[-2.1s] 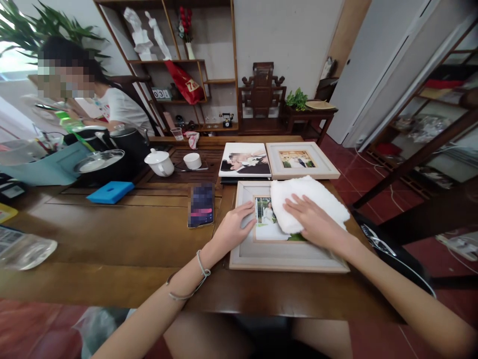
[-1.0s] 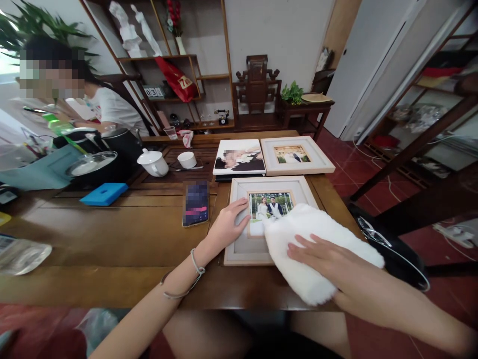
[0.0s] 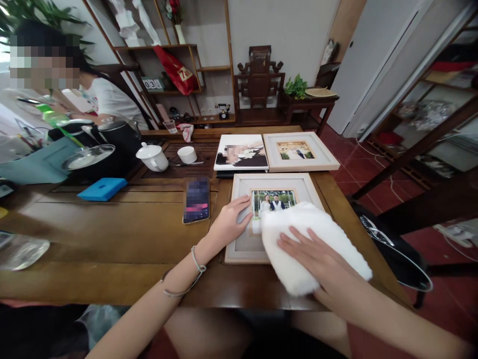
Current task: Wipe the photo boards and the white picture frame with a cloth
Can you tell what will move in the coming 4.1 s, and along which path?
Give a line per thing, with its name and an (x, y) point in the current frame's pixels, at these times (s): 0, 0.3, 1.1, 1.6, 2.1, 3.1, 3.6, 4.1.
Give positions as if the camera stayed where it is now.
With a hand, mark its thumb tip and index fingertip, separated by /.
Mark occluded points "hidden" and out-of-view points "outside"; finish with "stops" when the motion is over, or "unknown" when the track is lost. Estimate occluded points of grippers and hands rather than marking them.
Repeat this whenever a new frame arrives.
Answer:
white fluffy cloth: (310, 246) (310, 188) (314, 199) (289, 244) (294, 235) (272, 176) (304, 191) (306, 204)
left hand: (252, 214)/(255, 202) (253, 215)/(256, 203) (253, 214)/(256, 203) (246, 211)/(257, 205) (242, 211)/(254, 203) (256, 217)/(258, 206) stops
right hand: (324, 280)/(278, 245) (309, 206)/(287, 183) (319, 221)/(291, 199) (291, 276)/(258, 245) (283, 256)/(263, 229) (277, 194)/(254, 176) (311, 209)/(280, 201) (302, 224)/(277, 202)

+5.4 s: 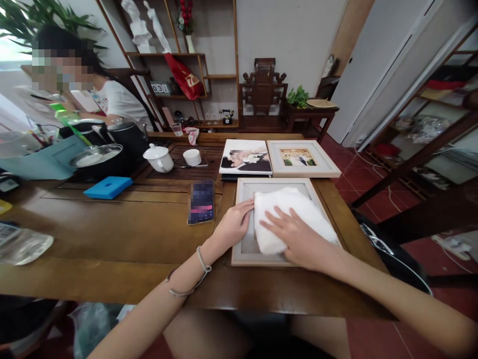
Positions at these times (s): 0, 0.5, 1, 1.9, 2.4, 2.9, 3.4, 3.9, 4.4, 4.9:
white fluffy cloth: (291, 219) (311, 205) (315, 244) (308, 252) (320, 190) (346, 222) (314, 182) (332, 254) (320, 194) (321, 257)
right hand: (294, 248)/(261, 222) (310, 226)/(281, 205) (328, 271)/(285, 245) (322, 277)/(283, 251) (317, 208)/(298, 186) (348, 218)/(329, 207) (307, 197)/(296, 179) (346, 282)/(300, 250) (310, 197)/(301, 177) (350, 286)/(289, 262)

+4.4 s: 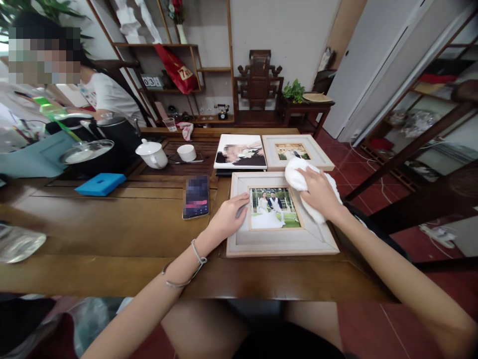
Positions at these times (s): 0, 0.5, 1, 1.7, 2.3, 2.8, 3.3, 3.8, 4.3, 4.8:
white fluffy cloth: (312, 187) (311, 246) (296, 179) (305, 194) (291, 221) (284, 258) (288, 184) (276, 187) (270, 192) (317, 229)
left hand: (247, 207)/(254, 202) (246, 208)/(253, 200) (246, 207)/(253, 200) (246, 207)/(253, 200) (244, 204)/(253, 200) (248, 207)/(254, 201) (252, 214)/(256, 206) (250, 211)/(256, 206) (244, 208)/(250, 189) (247, 208)/(252, 194)
right hand: (303, 190)/(294, 171) (337, 272)/(281, 252) (291, 197)/(275, 179) (305, 212)/(283, 195) (292, 244)/(263, 229) (289, 292)/(253, 261) (293, 201)/(265, 189) (287, 205)/(258, 198) (276, 210)/(250, 197) (336, 242)/(295, 236)

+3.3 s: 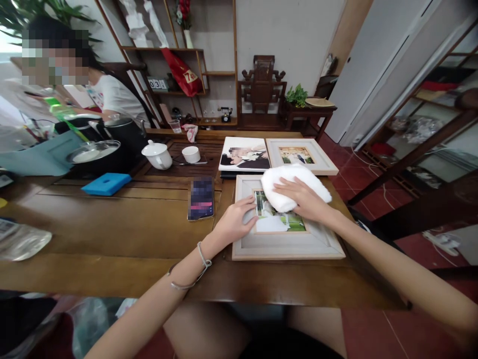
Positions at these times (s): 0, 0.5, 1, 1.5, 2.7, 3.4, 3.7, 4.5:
white fluffy cloth: (294, 187) (281, 191) (276, 195) (323, 233) (281, 236) (316, 202) (312, 198) (304, 182)
left hand: (257, 217)/(261, 209) (256, 214)/(261, 209) (249, 211)/(255, 192) (253, 211)/(257, 197) (244, 208)/(257, 198) (254, 213)/(258, 198) stops
right hand: (298, 205)/(270, 193) (292, 209)/(263, 201) (281, 214)/(255, 200) (342, 248)/(301, 240) (260, 253)/(251, 231) (317, 219)/(295, 198) (318, 224)/(294, 202) (306, 202)/(284, 184)

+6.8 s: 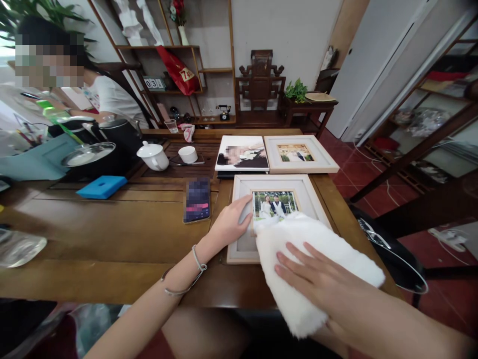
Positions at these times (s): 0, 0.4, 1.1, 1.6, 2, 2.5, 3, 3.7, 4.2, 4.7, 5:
white fluffy cloth: (310, 269) (316, 197) (283, 260) (311, 193) (264, 177) (302, 226) (309, 198) (318, 188) (325, 228) (307, 183) (326, 244)
right hand: (326, 301)/(273, 268) (312, 217)/(290, 196) (275, 288)/(250, 258) (319, 213)/(293, 193) (275, 196)/(246, 185) (296, 251)/(271, 232) (315, 217)/(291, 201) (318, 201)/(306, 187) (334, 258)/(295, 228) (306, 205)/(284, 184) (333, 274)/(289, 239)

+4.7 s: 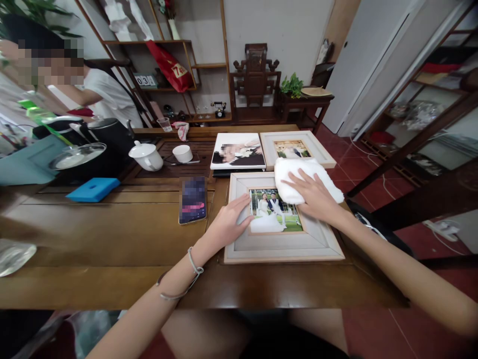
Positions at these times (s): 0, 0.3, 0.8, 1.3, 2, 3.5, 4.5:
white fluffy cloth: (305, 181) (324, 241) (304, 178) (318, 253) (307, 224) (305, 176) (287, 223)
left hand: (253, 217)/(255, 199) (253, 216)/(254, 199) (253, 217)/(254, 200) (252, 217)/(254, 200) (252, 217)/(254, 200) (248, 213)/(254, 201) (245, 206)/(254, 199)
right hand: (304, 203)/(282, 182) (332, 271)/(288, 238) (294, 192)/(280, 172) (327, 283)/(285, 245) (313, 253)/(273, 226) (299, 194)/(280, 174) (269, 236)/(258, 213)

